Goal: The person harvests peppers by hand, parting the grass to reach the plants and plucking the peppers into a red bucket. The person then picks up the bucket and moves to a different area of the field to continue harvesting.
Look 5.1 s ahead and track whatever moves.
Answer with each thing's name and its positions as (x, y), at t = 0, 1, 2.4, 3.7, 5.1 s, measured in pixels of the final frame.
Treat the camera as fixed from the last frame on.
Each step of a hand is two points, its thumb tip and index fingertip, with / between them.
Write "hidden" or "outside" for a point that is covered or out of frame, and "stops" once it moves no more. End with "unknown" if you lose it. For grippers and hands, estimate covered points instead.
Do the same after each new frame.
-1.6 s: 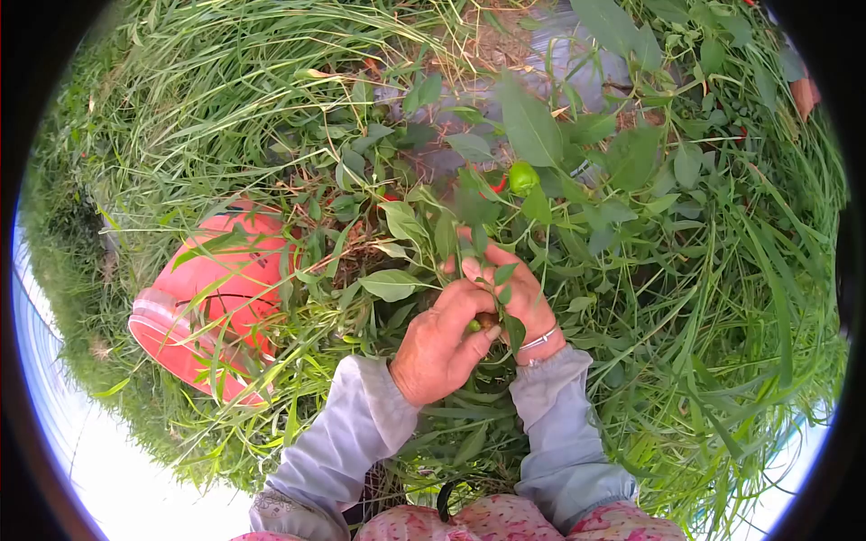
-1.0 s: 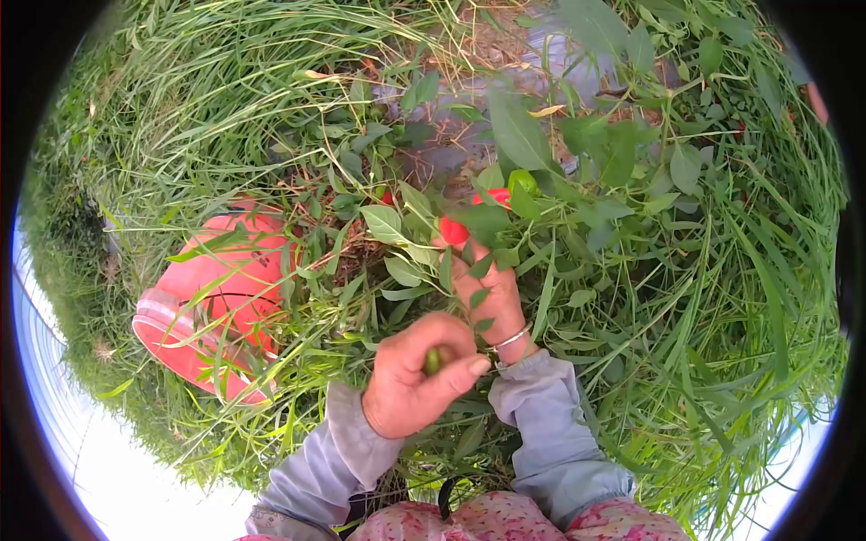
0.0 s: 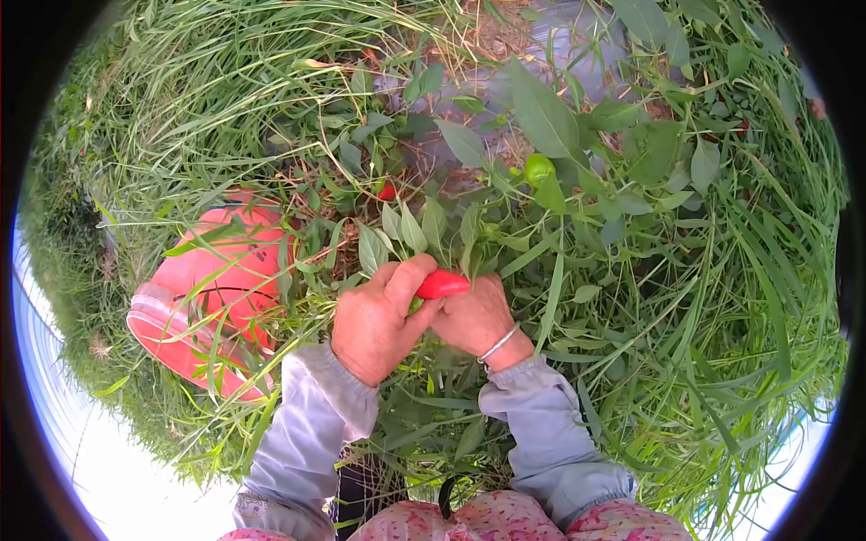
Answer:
small dark green pepper: (414, 304) (408, 288) hidden hidden hidden
plump red pepper: (441, 284) (432, 262) hidden hidden hidden
small red pepper: (387, 191) (387, 191) (387, 191) (387, 191) (299, 203)
left hand: (428, 303)/(425, 266) (441, 282)/(423, 248) (180, 351)/(163, 345) (372, 211)/(375, 205) (307, 209)/(343, 166)
right hand: (432, 309)/(436, 302) (428, 298)/(430, 286) (490, 255)/(483, 241) (491, 246)/(491, 232) (448, 259)/(445, 241)

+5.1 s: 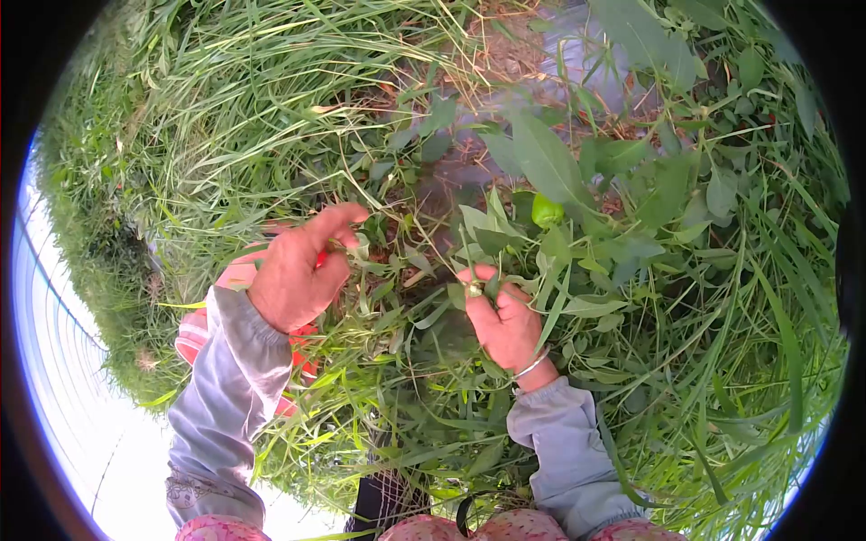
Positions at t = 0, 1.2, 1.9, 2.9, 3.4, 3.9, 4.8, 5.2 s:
glossy green pepper: hidden hidden hidden hidden (372, 260) (415, 331) hidden hidden
left hand: (330, 260)/(360, 218) (344, 180)/(350, 165) (364, 261)/(367, 246) (363, 256)/(368, 245) (349, 275)/(359, 250) (409, 350)/(413, 312) (211, 370)/(207, 364) (388, 126)/(387, 117)
right hand: (470, 297)/(467, 278) (454, 304)/(450, 279) (456, 296)/(454, 274) (452, 294)/(454, 276) (453, 296)/(453, 278) (435, 321)/(417, 280) (424, 326)/(423, 313) (431, 337)/(424, 322)

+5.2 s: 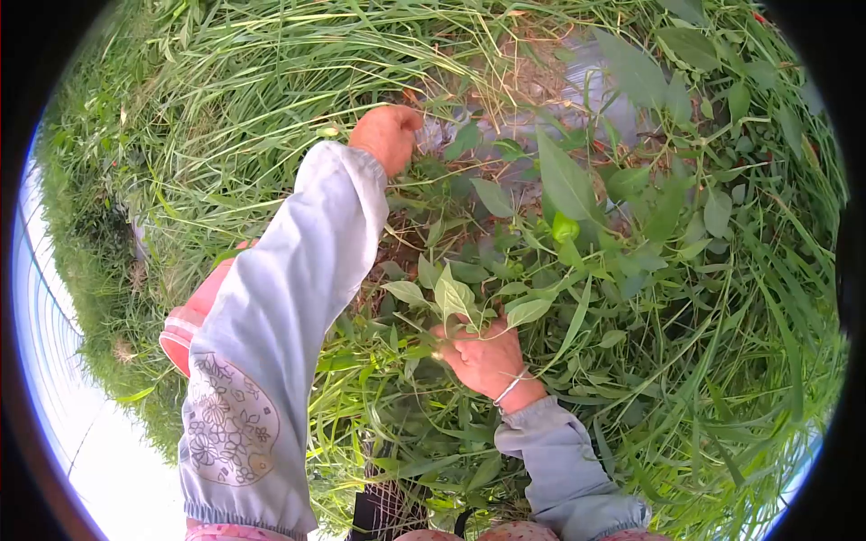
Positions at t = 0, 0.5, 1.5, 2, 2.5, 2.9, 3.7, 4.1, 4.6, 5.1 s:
left hand: (415, 133)/(413, 124) (417, 201)/(415, 170) (355, 202)/(367, 168) (383, 278)/(395, 251) (397, 279)/(408, 258) (390, 142)/(398, 135) (408, 223)/(410, 202) (383, 208)/(373, 188) (383, 181)/(385, 178) (383, 252)/(390, 242)
right hand: (442, 348)/(436, 333) (443, 347)/(440, 331) (445, 342)/(445, 331) (446, 341)/(445, 322) (447, 338)/(439, 302) (452, 338)/(450, 329) (451, 341)/(447, 323) (448, 344)/(440, 318) (446, 341)/(439, 319) (444, 329)/(447, 296)

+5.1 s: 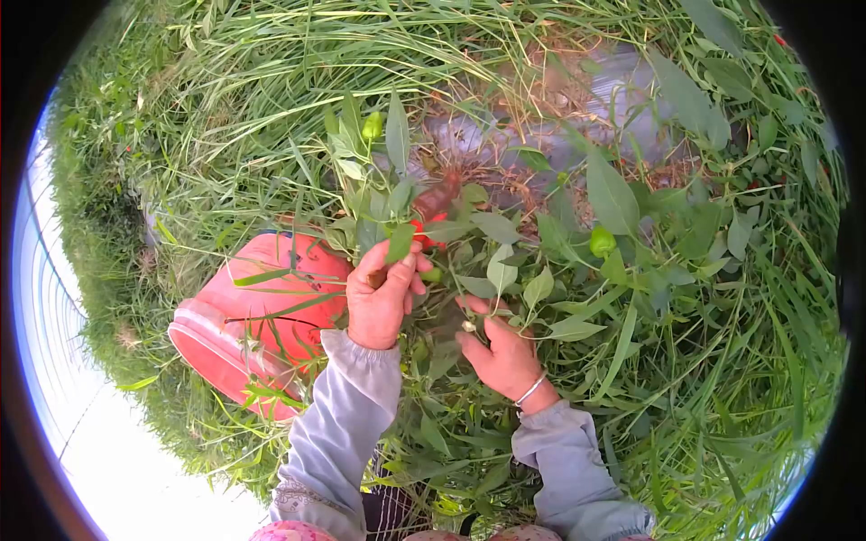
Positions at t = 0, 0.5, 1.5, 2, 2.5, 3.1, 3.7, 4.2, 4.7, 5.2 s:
red plastic bucket: (260, 319) (260, 319) (260, 319) (260, 319) (260, 319) (260, 319) (260, 319) (260, 319) (260, 319) (229, 446)
dark reddish pepper: (436, 197) (506, 295) (458, 393) (487, 484) (314, 314) (426, 396) hidden hidden hidden hidden
left hand: (409, 256)/(417, 247) (458, 338)/(465, 311) (464, 383)/(464, 363) (491, 462)/(498, 452) (344, 333)/(347, 311) (450, 395)/(449, 372) (239, 402)/(236, 395) (256, 367)/(229, 331) (238, 330)/(243, 291) (163, 417)/(162, 380)
right hand: (464, 335)/(469, 302) (466, 339)/(465, 308) (445, 362)/(436, 336) (448, 354)/(437, 340) (457, 351)/(445, 337) (452, 372)/(437, 333) (461, 370)/(436, 345) (464, 375)/(436, 334) (507, 407)/(513, 356) (583, 537)/(594, 510)

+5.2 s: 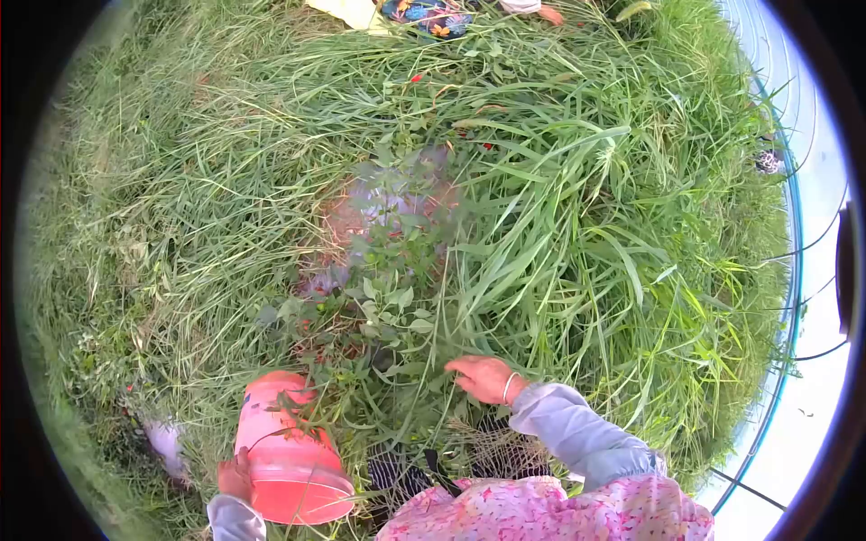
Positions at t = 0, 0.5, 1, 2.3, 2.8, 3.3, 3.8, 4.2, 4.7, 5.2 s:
red plastic bucket: (288, 453) (282, 297) (389, 150) (372, 183) stops
left hand: (248, 475)/(242, 450) (173, 352)/(179, 331) (359, 207)/(357, 206) (589, 279)/(563, 266) (641, 331)/(633, 324) (513, 359)/(501, 345) (411, 376)/(408, 374) (438, 379)/(433, 379) (455, 378)/(463, 373) (514, 316)/(515, 312)
right hand: (458, 380)/(449, 365) (473, 373)/(462, 360) (495, 321)/(482, 319) (622, 267)/(622, 252) (606, 276)/(600, 259) (641, 263)/(629, 256) (643, 283)/(633, 274) (608, 297)/(600, 288) (510, 297)/(516, 278) (496, 358)/(486, 353)

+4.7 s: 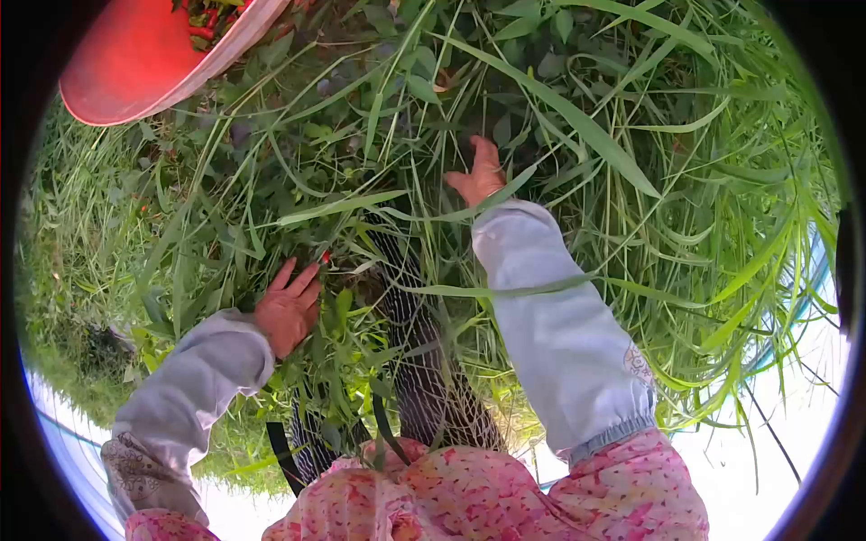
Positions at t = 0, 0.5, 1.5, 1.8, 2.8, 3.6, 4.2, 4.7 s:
left hand: (311, 321)/(329, 306) (439, 219)/(444, 209) (236, 258)/(241, 244) (224, 250)/(230, 234) (239, 273)/(252, 258) (275, 311)/(271, 303) (291, 325)/(303, 306) outside
right hand: (450, 170)/(471, 138) (394, 281)/(381, 266) (606, 251)/(605, 228) (603, 248)/(604, 227) (588, 260)/(589, 246) outside (688, 42)/(678, 12) (681, 23)/outside

